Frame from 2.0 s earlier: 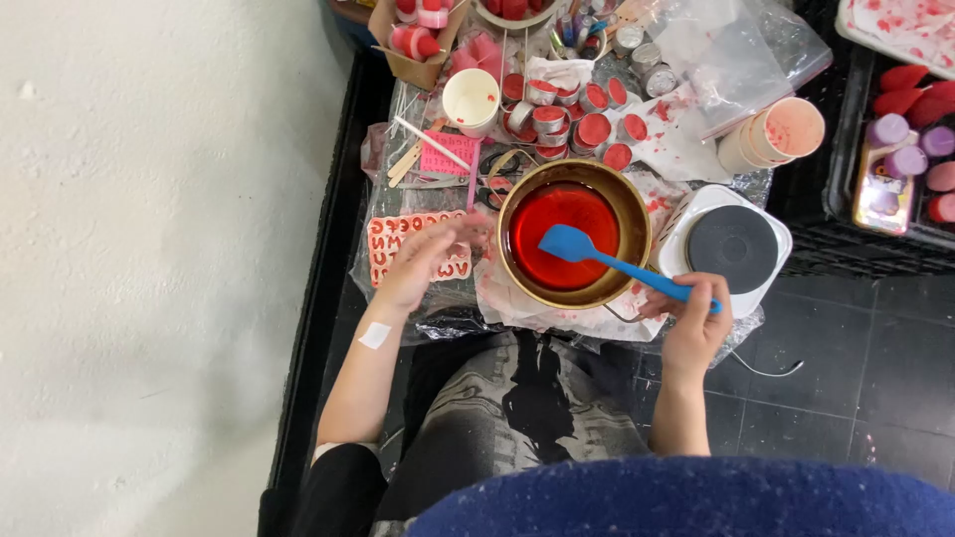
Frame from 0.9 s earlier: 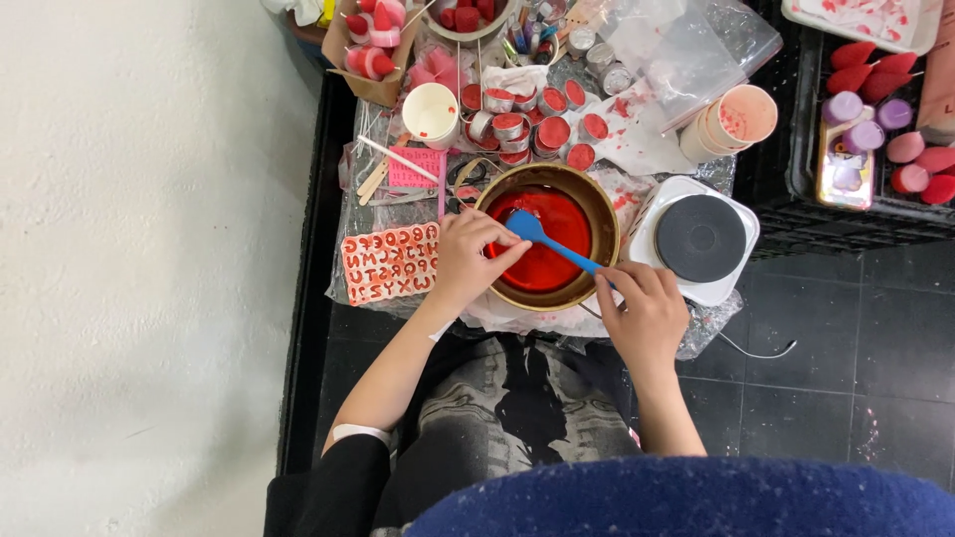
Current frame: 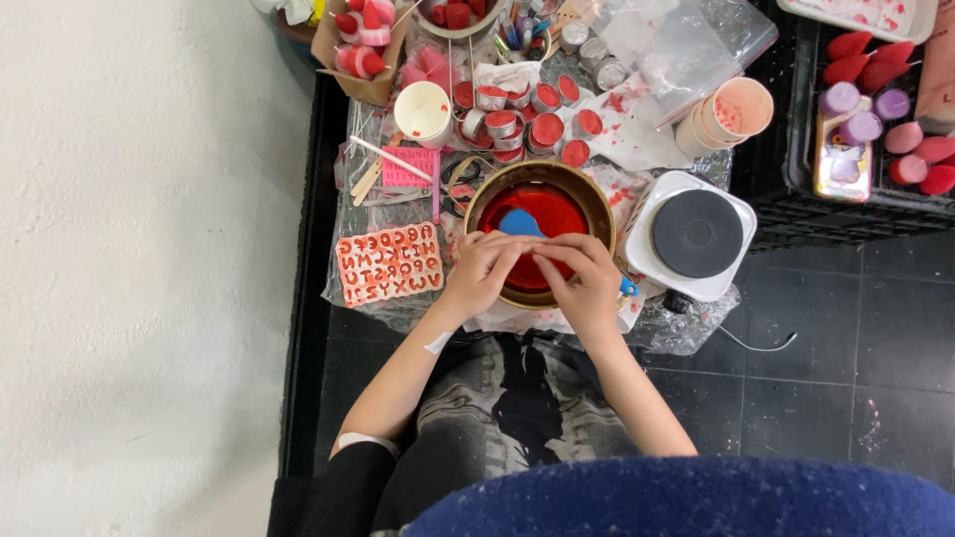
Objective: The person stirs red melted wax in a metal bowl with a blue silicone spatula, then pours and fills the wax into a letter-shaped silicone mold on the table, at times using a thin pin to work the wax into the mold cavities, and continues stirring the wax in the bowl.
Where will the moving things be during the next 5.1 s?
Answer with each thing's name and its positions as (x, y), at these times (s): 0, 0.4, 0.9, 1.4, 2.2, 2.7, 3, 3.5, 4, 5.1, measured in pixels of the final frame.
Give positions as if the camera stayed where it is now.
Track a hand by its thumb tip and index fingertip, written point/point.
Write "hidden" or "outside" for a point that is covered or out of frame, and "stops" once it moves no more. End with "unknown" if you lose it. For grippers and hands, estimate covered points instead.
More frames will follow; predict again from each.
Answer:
blue silicone spatula: (537, 234) (537, 234) (537, 234) (537, 234) (537, 234) (537, 234) (537, 234) (537, 234) (534, 254) (548, 264)
left hand: (516, 245)/(535, 247) (515, 249)/(539, 247) (514, 242)/(541, 239) (506, 235)/(535, 237) (509, 235)/(540, 240) (499, 235)/(532, 243) (508, 257)/(532, 245) (506, 254)/(508, 249) (512, 250)/(496, 252) (430, 239)/(428, 231)
right hand: (539, 259)/(543, 246) (540, 260)/(545, 242) (542, 261)/(542, 249) (541, 254)/(546, 234) (545, 251)/(549, 244) (531, 261)/(539, 240) (535, 257)/(536, 246) (555, 247)/(551, 227) (559, 250)/(551, 229) (589, 271)/(593, 258)

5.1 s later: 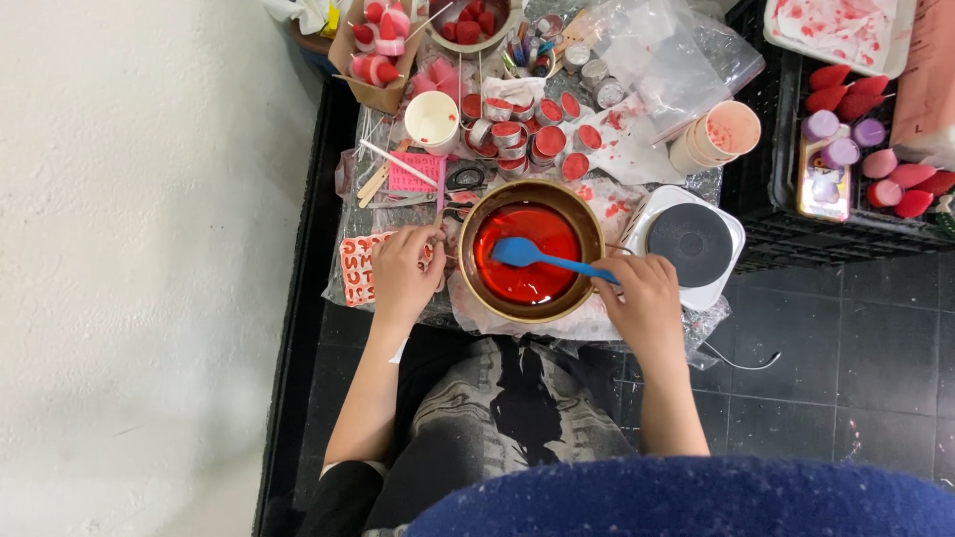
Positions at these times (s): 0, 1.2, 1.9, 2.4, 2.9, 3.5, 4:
blue silicone spatula: (564, 264) (569, 260) (569, 262) (567, 263) (575, 261) (597, 275) (590, 251)
left hand: (441, 245)/(439, 237) (543, 257)/(547, 245) (529, 245)/(525, 241) (536, 263)/(549, 250) (537, 266)/(536, 259) (485, 248)/(475, 221) (493, 259)/(476, 267)
right hand: (593, 279)/(598, 267) (593, 278)/(586, 267) (597, 281)/(589, 269) (605, 277)/(596, 267) (611, 273)/(608, 267) (628, 269)/(613, 282) (617, 248)/(604, 266)

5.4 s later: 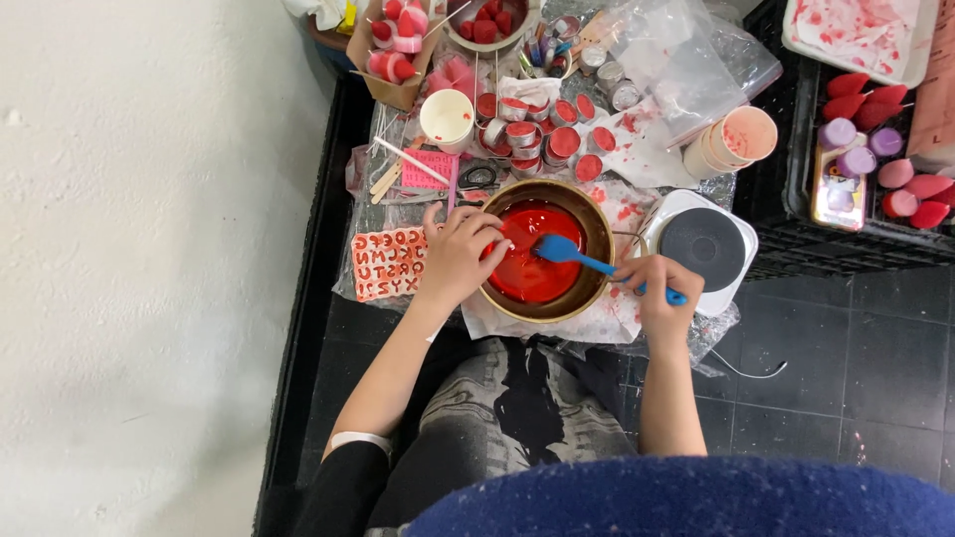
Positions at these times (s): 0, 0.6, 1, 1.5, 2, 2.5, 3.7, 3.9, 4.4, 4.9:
blue silicone spatula: (604, 268) (578, 272) (581, 282) (592, 276) (556, 279) (558, 291) stops
thin pink pin tool: (452, 188) (452, 188) (452, 188) (452, 188) (452, 188) (449, 181) (513, 228) (511, 226) (491, 215) (512, 228)
left hand: (504, 242)/(498, 239) (506, 256)/(505, 246) (416, 227)/(415, 222) (400, 232)/(398, 231) (455, 209)/(442, 204) (452, 201)/(452, 199) (531, 245)/(530, 243) (527, 243)/(528, 244) (508, 227)/(509, 227) (529, 242)/(525, 240)
right hand: (651, 258)/(630, 280) (604, 271)/(598, 289) (616, 270)/(601, 287) (632, 261)/(614, 287) (565, 314)/(568, 306) (570, 295)/(568, 288) (543, 271)/(555, 270) (544, 271)/(556, 270) (533, 266)/(547, 263) (532, 264)/(538, 271)

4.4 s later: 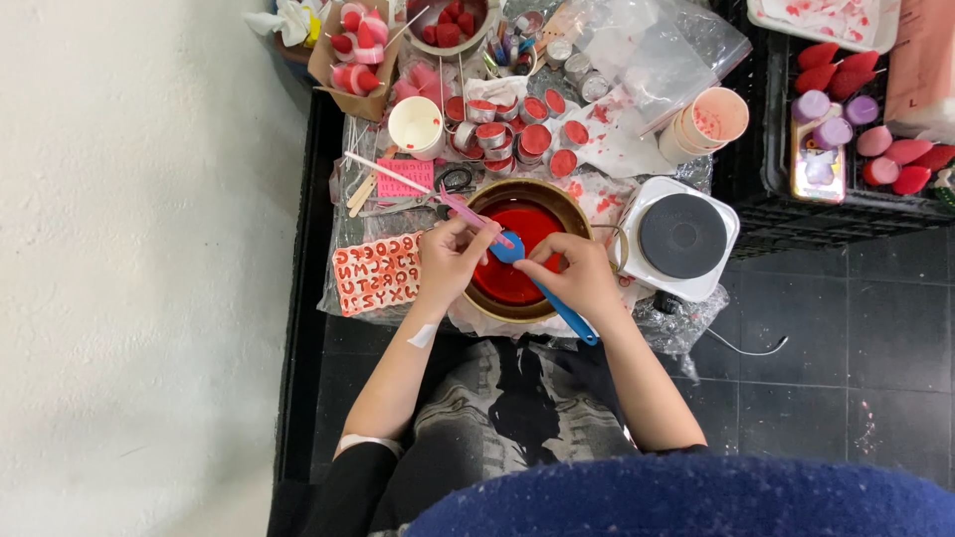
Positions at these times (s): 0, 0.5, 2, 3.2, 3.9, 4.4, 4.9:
blue silicone spatula: (543, 289) (543, 289) (543, 289) (543, 289) (543, 289) (546, 259) (556, 243)
thin pink pin tool: (473, 218) (495, 229) (463, 230) (538, 242) (478, 202) (437, 174) (437, 176)
left hand: (494, 228)/(495, 227) (515, 242)/(511, 240) (480, 232)/(488, 224) (506, 258)/(491, 249) (362, 190)/(363, 184) (419, 190)/(412, 161) (443, 218)/(440, 198)
right hand: (522, 266)/(535, 261) (520, 263)/(527, 270) (527, 251)/(524, 241) (580, 261)/(575, 254) (588, 302)/(566, 283) (590, 281)/(579, 267) (606, 251)/(595, 241)

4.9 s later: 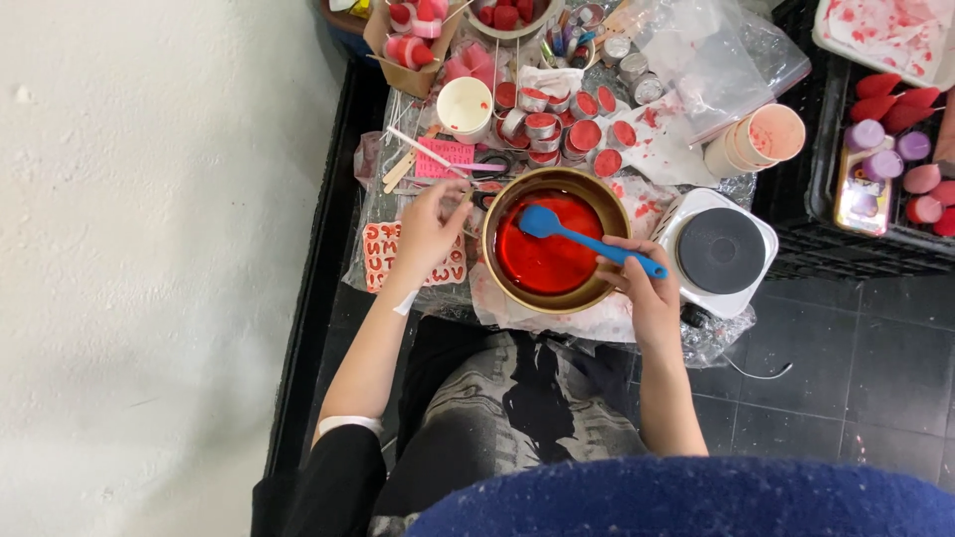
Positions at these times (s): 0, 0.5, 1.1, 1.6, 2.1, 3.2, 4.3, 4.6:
blue silicone spatula: (589, 243) (594, 236) (508, 247) (510, 247) (591, 231) (571, 232) (499, 247) (544, 238)
left hand: (470, 206)/(468, 186) (353, 225)/(369, 207) (305, 252)/(360, 213) (311, 250)/(364, 212) (316, 256)/(371, 214) (390, 205)/(396, 196) (367, 226)/(376, 222) (374, 225)/(381, 223)
right hand: (632, 257)/(622, 245) (649, 250)/(639, 241) (555, 253)/(544, 244) (553, 259)/(542, 252) (656, 234)/(650, 228) (639, 232)/(642, 224) (538, 260)/(542, 247) (609, 244)/(614, 234)

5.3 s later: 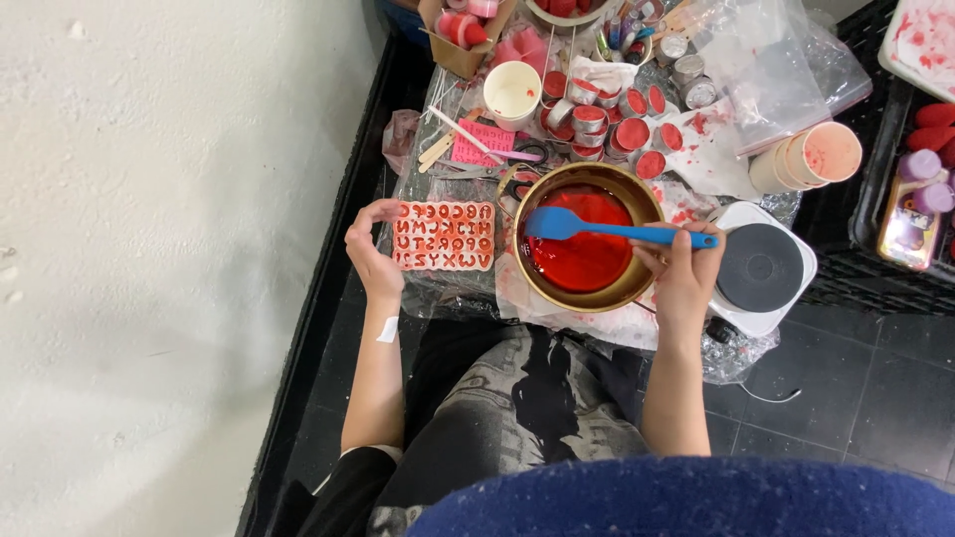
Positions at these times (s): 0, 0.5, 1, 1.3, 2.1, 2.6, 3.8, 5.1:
blue silicone spatula: (618, 231) (540, 222) (492, 217) (567, 226) (620, 242) (560, 236) (647, 229) (556, 211)
left hand: (355, 224)/(397, 204) (350, 227)/(398, 205) (350, 226)/(393, 202) (350, 227)/(395, 203) (358, 226)/(402, 203) (358, 226)/(402, 205) (336, 250)/(396, 204) (327, 262)/(390, 208)
right hand: (687, 232)/(689, 227) (598, 218)/(604, 206) (529, 224)/(537, 211) (632, 227)/(638, 217) (685, 236)/(688, 231) (636, 232)/(634, 225) (710, 229)/(714, 225) (620, 212)/(624, 204)

